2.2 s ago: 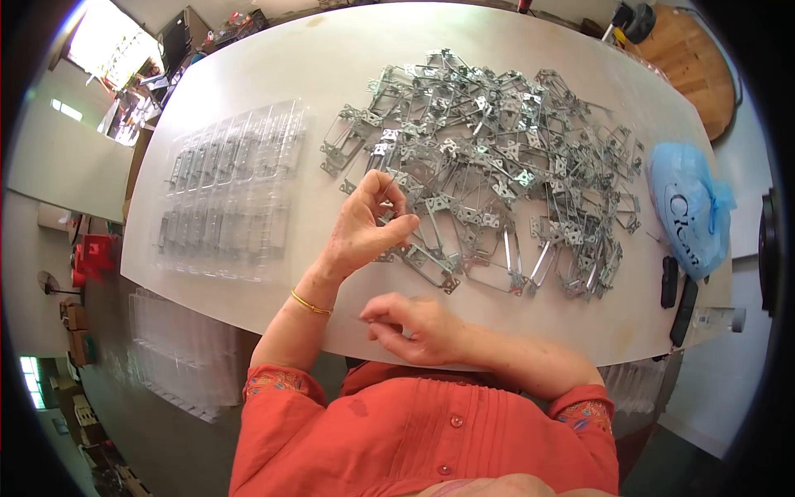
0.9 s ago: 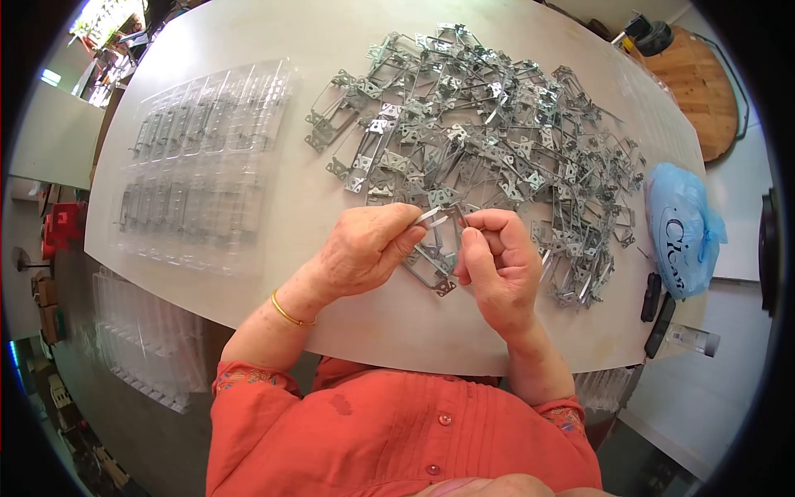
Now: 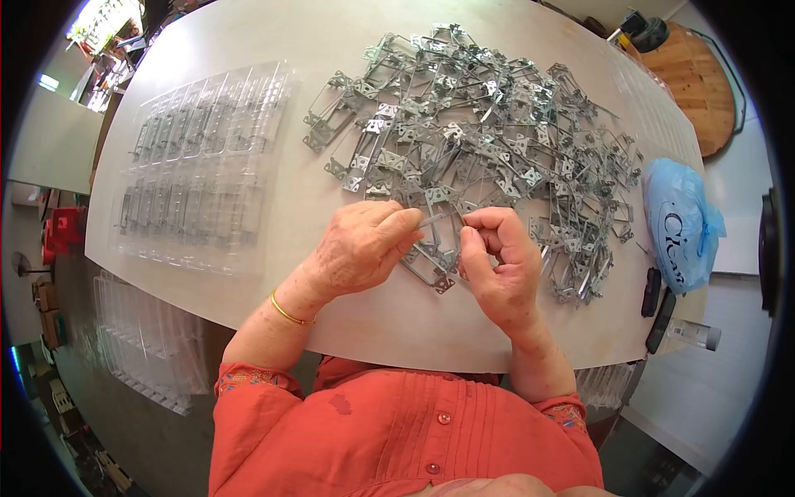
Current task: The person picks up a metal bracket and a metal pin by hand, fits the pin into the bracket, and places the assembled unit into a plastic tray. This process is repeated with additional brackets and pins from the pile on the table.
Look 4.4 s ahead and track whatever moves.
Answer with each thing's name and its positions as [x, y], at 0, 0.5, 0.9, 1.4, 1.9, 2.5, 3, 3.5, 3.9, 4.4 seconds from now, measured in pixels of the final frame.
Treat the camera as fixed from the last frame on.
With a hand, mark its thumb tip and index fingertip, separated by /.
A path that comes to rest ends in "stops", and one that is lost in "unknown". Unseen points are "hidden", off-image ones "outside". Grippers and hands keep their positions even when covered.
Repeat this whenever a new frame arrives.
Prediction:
metal bracket: [420, 226] [417, 244] [422, 254] [434, 289] [419, 241] [421, 245] [415, 238] [430, 243] [442, 242] [434, 275]
thin metal pin: [461, 219] [455, 221] [455, 242] [463, 234] [472, 225] [460, 226] [465, 227] [475, 238] [463, 228] hidden
left hand: [421, 232]/[417, 220] [428, 255]/[422, 243] [423, 263]/[421, 262] [424, 301]/[415, 299] [407, 222]/[411, 256] [411, 235]/[413, 264] [402, 226]/[412, 253] [423, 259]/[417, 272] [425, 265]/[419, 263] [422, 294]/[415, 289]
right hand: [466, 235]/[470, 223] [464, 233]/[452, 217] [466, 235]/[464, 243] [463, 237]/[464, 245] [477, 239]/[492, 227] [463, 245]/[474, 233] [467, 242]/[483, 237] [466, 240]/[478, 233] [471, 241]/[459, 226] [473, 247]/[466, 253]

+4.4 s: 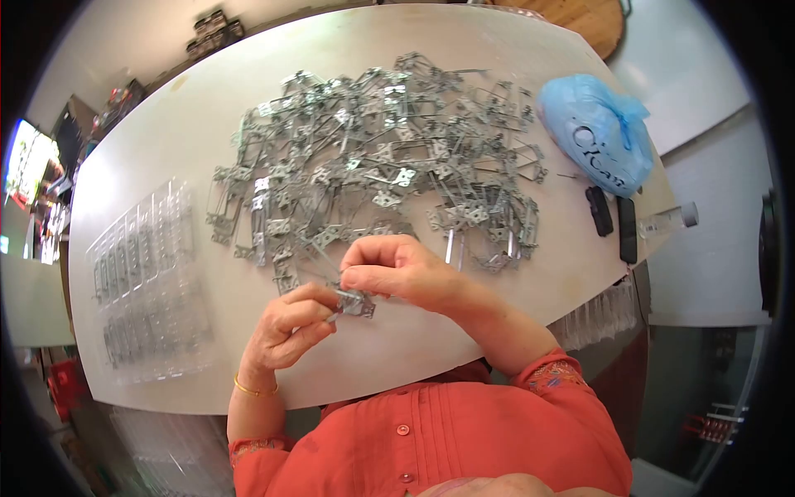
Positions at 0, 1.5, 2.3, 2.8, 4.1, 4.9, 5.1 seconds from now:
metal bracket: [333, 311] [321, 281] [321, 288] [294, 288] [312, 295] [324, 313] [332, 318]
thin metal pin: hidden [336, 265] [326, 285] hidden [331, 278] [331, 293] [326, 296]
left hand: [333, 330]/[330, 328] [323, 296]/[329, 297] [321, 304]/[324, 311] [305, 335]/[288, 245] [319, 307]/[324, 292] [338, 332]/[343, 299] [340, 346]/[346, 312]
right hand: [348, 275]/[350, 281] [347, 280]/[346, 272] [350, 289]/[351, 287] [346, 270]/[341, 275] [348, 285]/[345, 281] [345, 286]/[348, 289] [342, 290]/[348, 295]

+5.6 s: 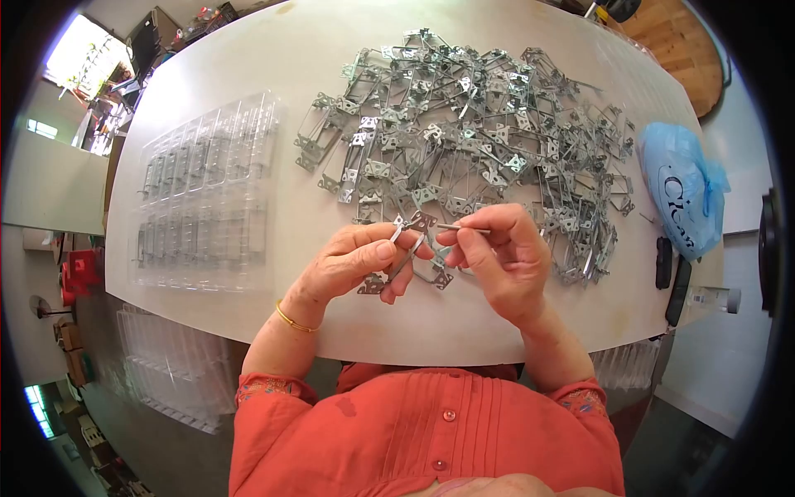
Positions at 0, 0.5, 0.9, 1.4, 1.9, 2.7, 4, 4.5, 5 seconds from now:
metal bracket: [396, 253] [402, 259] [407, 251] [411, 279] [398, 257] [409, 256] [415, 236] stops
thin metal pin: [457, 227] [438, 228] [432, 229] [449, 263] [445, 238] [440, 244] [424, 243] [413, 247] [416, 245]
left hand: [391, 244]/[424, 247] [393, 259]/[425, 251] [403, 265]/[419, 250] [411, 301]/[423, 282] [397, 249]/[418, 259] [417, 275]/[424, 237] [401, 238]/[400, 242] [399, 236]/[405, 237] [400, 237]/[394, 234]
right hand: [467, 234]/[471, 222] [450, 243]/[457, 235] [445, 243]/[441, 222] [444, 256]/[446, 263] [455, 251]/[461, 239] [449, 245]/[445, 260] [429, 252]/[426, 240] [423, 255]/[417, 245] [423, 256]/[422, 243]

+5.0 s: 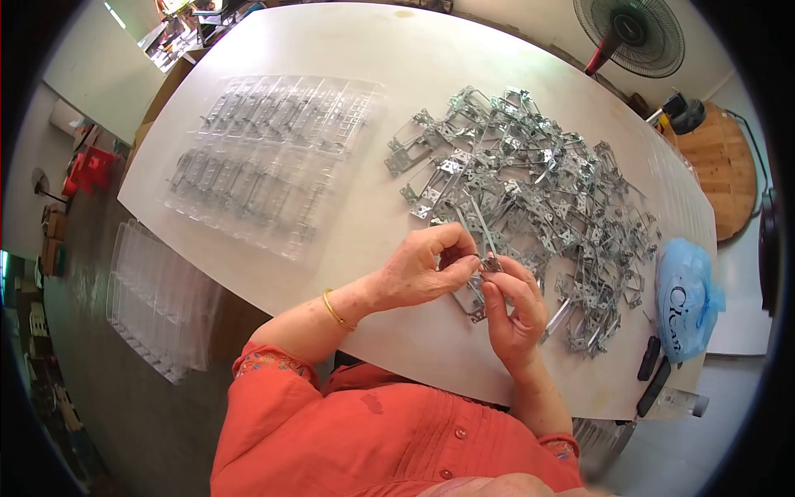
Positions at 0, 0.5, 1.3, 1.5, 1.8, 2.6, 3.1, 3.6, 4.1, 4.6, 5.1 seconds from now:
metal bracket: [482, 263] [480, 256] [377, 170] [289, 172] [275, 191] [276, 197] [283, 198] stops
thin metal pin: [484, 276] [484, 272] [483, 276] [474, 282] [468, 280] [464, 286] [464, 286] [463, 290] [460, 292] [423, 365] [399, 370]
left hand: [475, 264]/[468, 260] [475, 259]/[468, 254] [362, 202]/[357, 202] [275, 197]/[271, 201] [254, 202]/[252, 203] [270, 200]/[258, 208] outside unknown
right hand: [486, 286]/[491, 275] [486, 284]/[490, 277] [489, 283]/[491, 278] [480, 290]/[484, 283] [473, 292]/[476, 285] [468, 294]/[470, 286] [469, 294]/[472, 288] [467, 300]/[471, 295] [467, 301]/[469, 297] [444, 368]/[441, 359] [423, 374]/[422, 368]

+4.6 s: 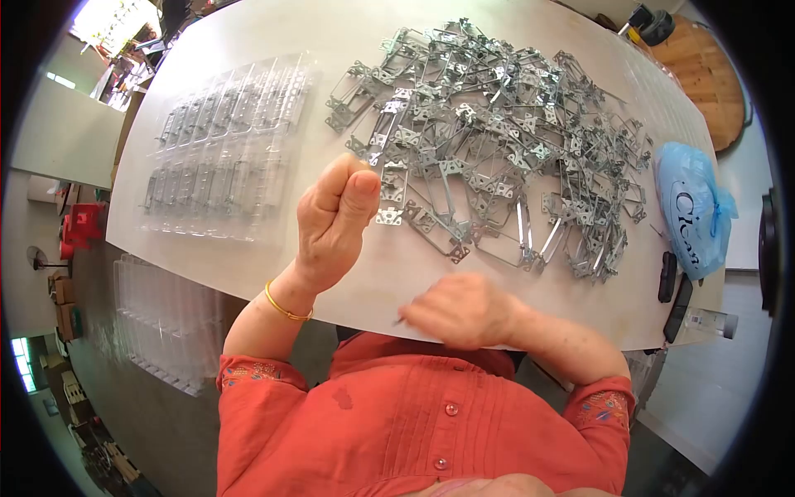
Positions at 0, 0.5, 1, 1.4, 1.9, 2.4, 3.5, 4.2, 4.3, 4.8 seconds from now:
metal bracket: [436, 234] [436, 234] [444, 235] [444, 240] [453, 193] [432, 193] [425, 223] [428, 232] stops
thin metal pin: [400, 321] [381, 330] [381, 330] [382, 334] [390, 317] [452, 311] [461, 226] stops
left hand: [367, 181]/[366, 203] [367, 141]/[360, 186] [431, 214]/[443, 200] [434, 224]/[442, 220] [443, 180]/[446, 183] [422, 173]/[428, 185] [415, 208]/[424, 211] [430, 238]/[420, 226] [427, 237]/[416, 227] [427, 236]/[415, 232]
right hand: [424, 320]/[418, 310] [408, 331]/[406, 324] [409, 336]/[408, 327] [408, 338]/[407, 329] [405, 327]/[403, 319] [441, 304]/[443, 288] [471, 242]/[458, 238] [466, 236]/[462, 235] [466, 238]/[469, 228] [465, 237]/[456, 207]

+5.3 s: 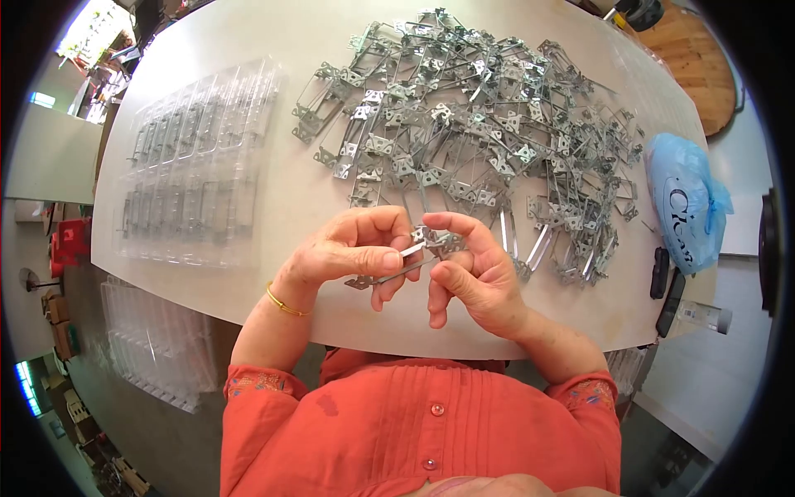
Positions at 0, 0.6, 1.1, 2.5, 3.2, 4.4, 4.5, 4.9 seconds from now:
metal bracket: [400, 258] [388, 235] [392, 244] [395, 247] [399, 255] [394, 267] [395, 267] [403, 271]
left hand: [397, 257]/[394, 254] [376, 226]/[382, 210] [389, 245]/[408, 208] [392, 253]/[406, 215] [398, 264]/[409, 232] [394, 263]/[426, 240] [395, 267]/[425, 241] [404, 285]/[425, 249]
right hand: [441, 266]/[430, 220] [442, 271]/[431, 224] [447, 261]/[433, 225] [451, 258]/[431, 227] [451, 246]/[428, 240] [461, 270]/[475, 253] [455, 272]/[470, 258] [444, 272]/[455, 265]

